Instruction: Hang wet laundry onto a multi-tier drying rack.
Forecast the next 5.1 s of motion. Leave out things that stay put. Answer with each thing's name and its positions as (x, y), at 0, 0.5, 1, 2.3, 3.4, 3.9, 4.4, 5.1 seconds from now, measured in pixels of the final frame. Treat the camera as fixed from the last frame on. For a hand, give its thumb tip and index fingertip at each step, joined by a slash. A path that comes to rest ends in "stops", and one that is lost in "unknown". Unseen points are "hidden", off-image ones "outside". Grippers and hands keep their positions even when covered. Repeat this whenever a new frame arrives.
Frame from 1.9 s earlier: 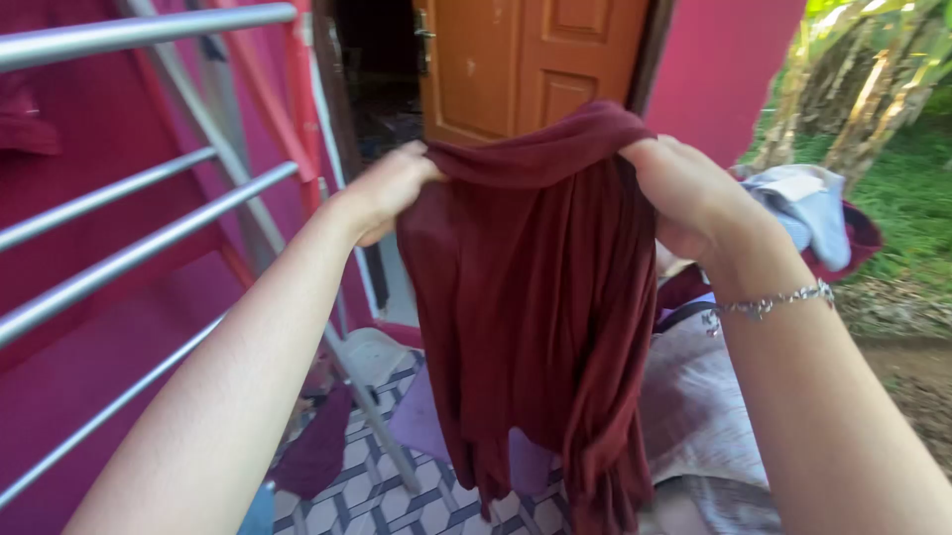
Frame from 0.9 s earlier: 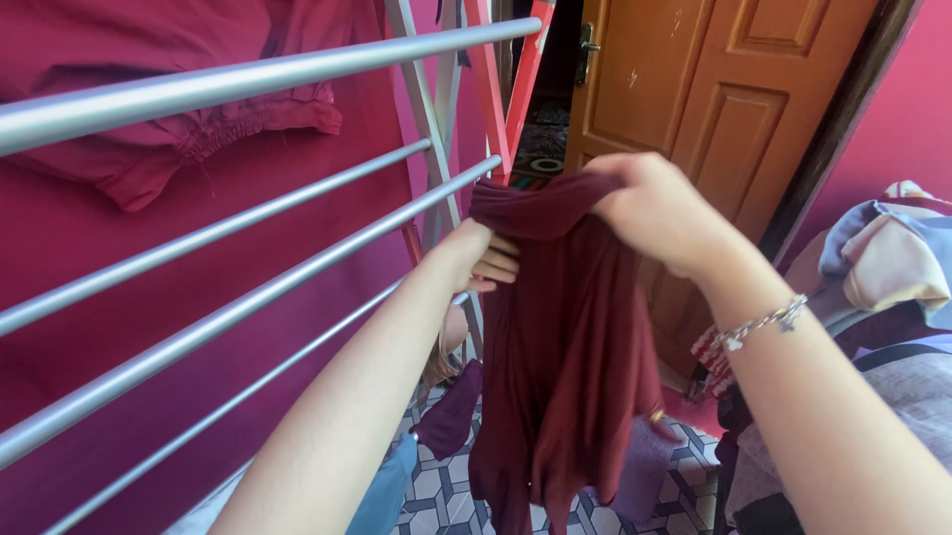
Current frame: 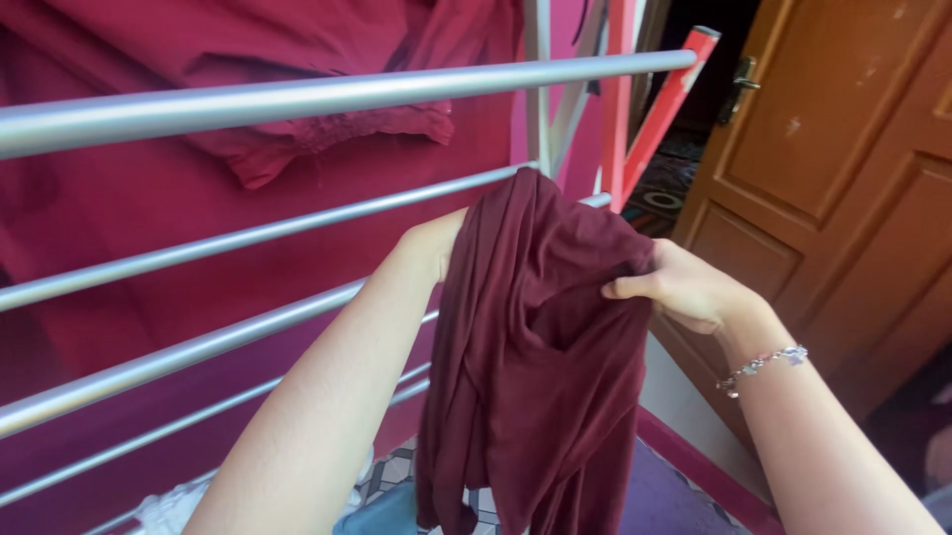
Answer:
dark maroon garment: (535, 349) (540, 357) (535, 363) (427, 474) (395, 437) (375, 397) (381, 372) (350, 304)
left hand: (511, 200)/(526, 230) (501, 250)/(510, 262) (470, 246)/(480, 254) (288, 433)/(262, 405) (278, 403)/(296, 380) (255, 392)/(263, 347) (272, 337)/(278, 288) (256, 267)/(238, 241)
right hand: (607, 293)/(584, 261) (583, 316)/(587, 299) (564, 294)/(563, 275) (495, 375)/(499, 347) (473, 299)/(463, 310) (493, 256)/(471, 244) (433, 287)/(458, 262) (413, 177)/(425, 166)

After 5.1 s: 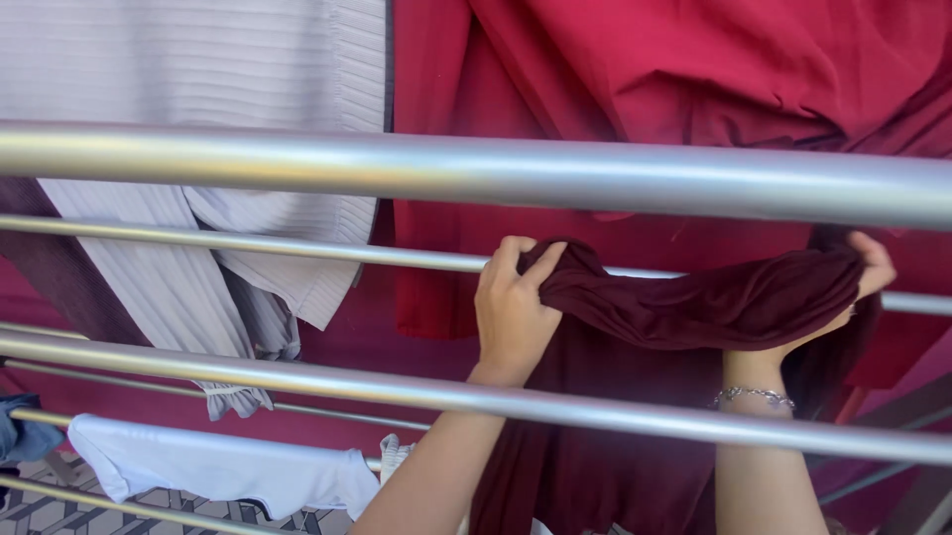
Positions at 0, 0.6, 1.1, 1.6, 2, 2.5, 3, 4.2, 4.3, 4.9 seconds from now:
dark maroon garment: (640, 372) (640, 353) (671, 371) (682, 361) (643, 351) (650, 363) (728, 363) (706, 378) (699, 381) (684, 381)
left hand: (562, 278)/(559, 243) (543, 234)/(557, 225) (673, 296)/(685, 219) (658, 241)/(638, 196) (619, 211)/(588, 175) (620, 202)/(596, 188) (607, 200)/(580, 190) (560, 259)/(512, 209) (561, 263)/(518, 222) (570, 259)/(522, 234)
right hand: (825, 245)/(857, 237) (756, 184)/(787, 212) (734, 173)/(724, 177) (690, 247)/(719, 196) (632, 369)/(718, 333) (740, 385)/(718, 371) (925, 237)/outside (823, 327)/(920, 309) (824, 334)/(941, 341) (826, 389)/(804, 378)

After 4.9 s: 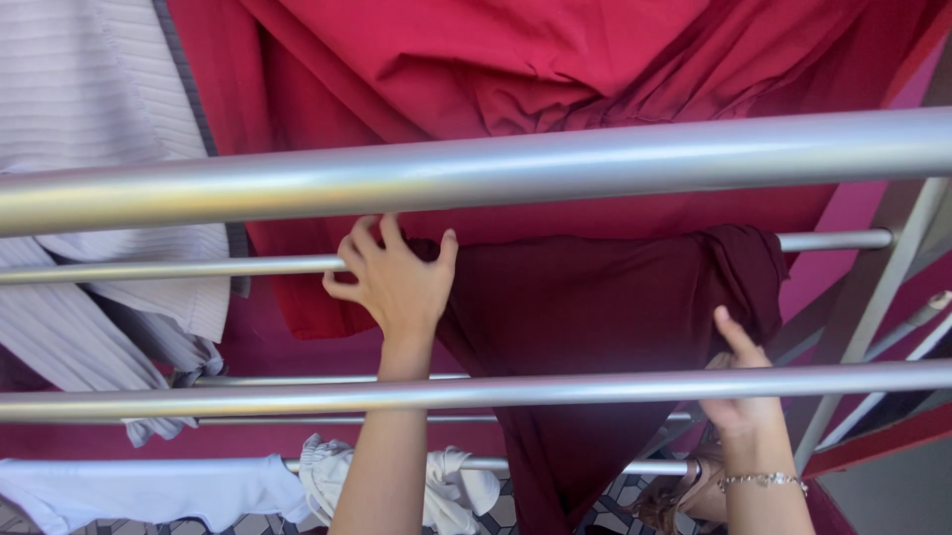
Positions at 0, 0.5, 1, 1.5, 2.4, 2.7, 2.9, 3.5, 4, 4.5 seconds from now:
dark maroon garment: (580, 342) (571, 340) (550, 368) (542, 354) (541, 360) (544, 368) (532, 365) (550, 358) (560, 358) (569, 352)
left hand: (445, 239)/(390, 220) (400, 291)/(376, 272) (347, 265)/(322, 259) (345, 273)/(336, 270) (271, 256)/(272, 270) (241, 307)/(258, 319) (348, 319)/(349, 331) (507, 498)/(494, 467) (517, 469)/(522, 460) (500, 445)/(511, 449)
right hand: (724, 329)/(708, 321) (732, 241)/(746, 231) (745, 231)/(818, 228) (720, 271)/(771, 266) (788, 253)/(785, 242) (826, 290)/(824, 285) (746, 313)/(736, 343) (555, 452)/(566, 457) outside (585, 534)/(605, 528)

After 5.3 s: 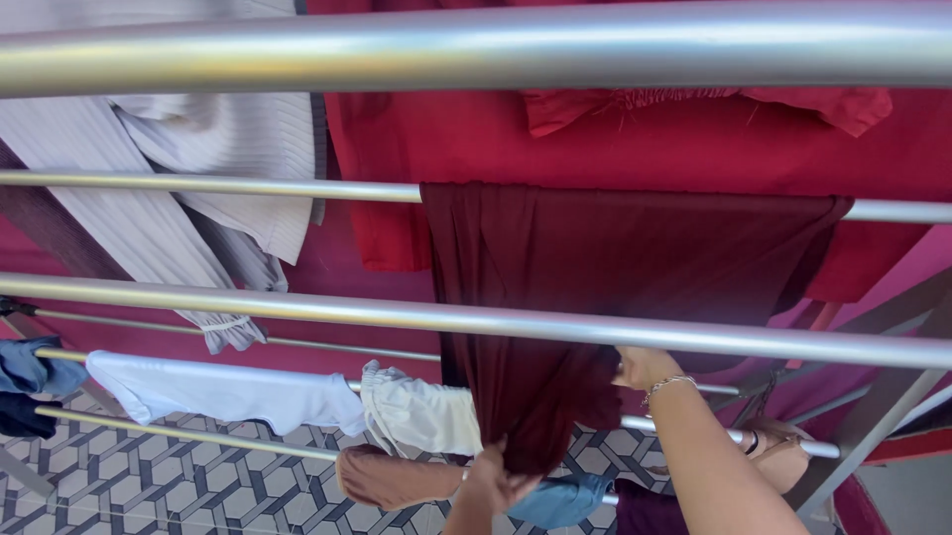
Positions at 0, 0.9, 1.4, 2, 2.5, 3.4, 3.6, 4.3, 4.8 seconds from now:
dark maroon garment: (580, 290) (561, 298) (572, 287) (569, 296) (557, 253) (565, 250) (567, 243) (553, 262) (522, 256)
left hand: (499, 437)/(509, 446) (436, 377)/(443, 369) (462, 338)/(463, 336) (496, 264)/(456, 246) (452, 255)/(437, 257) (415, 295)/(413, 307) (425, 296)/(418, 299) (360, 154)/(359, 166) (282, 158)/(265, 169)
right hand: (615, 328)/(610, 332) (579, 316)/(599, 341) (605, 295)/(619, 311) (610, 303)/(624, 333) (621, 300)/(647, 300) (722, 273)/(720, 283) (707, 302)/(710, 307) (734, 223)/(779, 173) (769, 200)/(758, 201)

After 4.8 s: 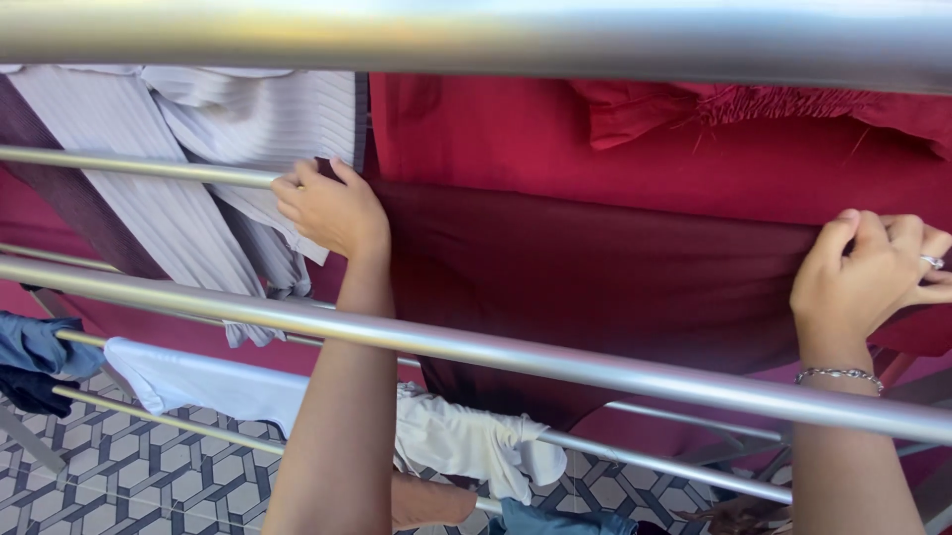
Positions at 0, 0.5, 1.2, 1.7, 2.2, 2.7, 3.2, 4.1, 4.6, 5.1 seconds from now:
dark maroon garment: (573, 282) (592, 276) stops
left hand: (340, 161)/(323, 170) (438, 196)/(419, 164) outside unknown
right hand: (845, 247)/(831, 246) (780, 243)/(780, 225) outside unknown

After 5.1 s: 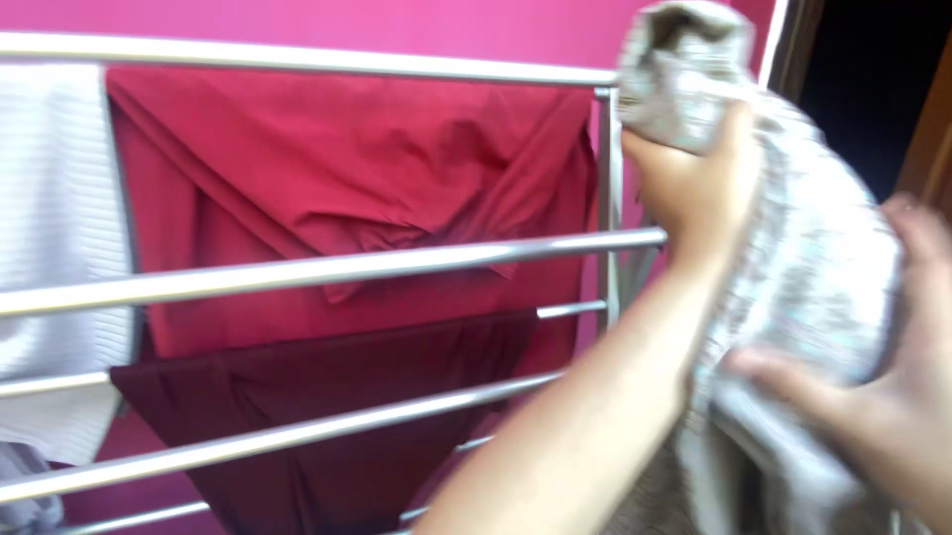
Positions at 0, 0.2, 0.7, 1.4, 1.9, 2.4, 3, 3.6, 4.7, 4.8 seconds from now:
gray patterned garment: (788, 290) (583, 318) (366, 334) (294, 349) (162, 319) (85, 369) outside (98, 301) (170, 232) (170, 231)
left hand: (742, 94)/(635, 89) (553, 50)/(462, 36) (179, 80)/(101, 42) (95, 95)/outside outside outside outside outside outside outside

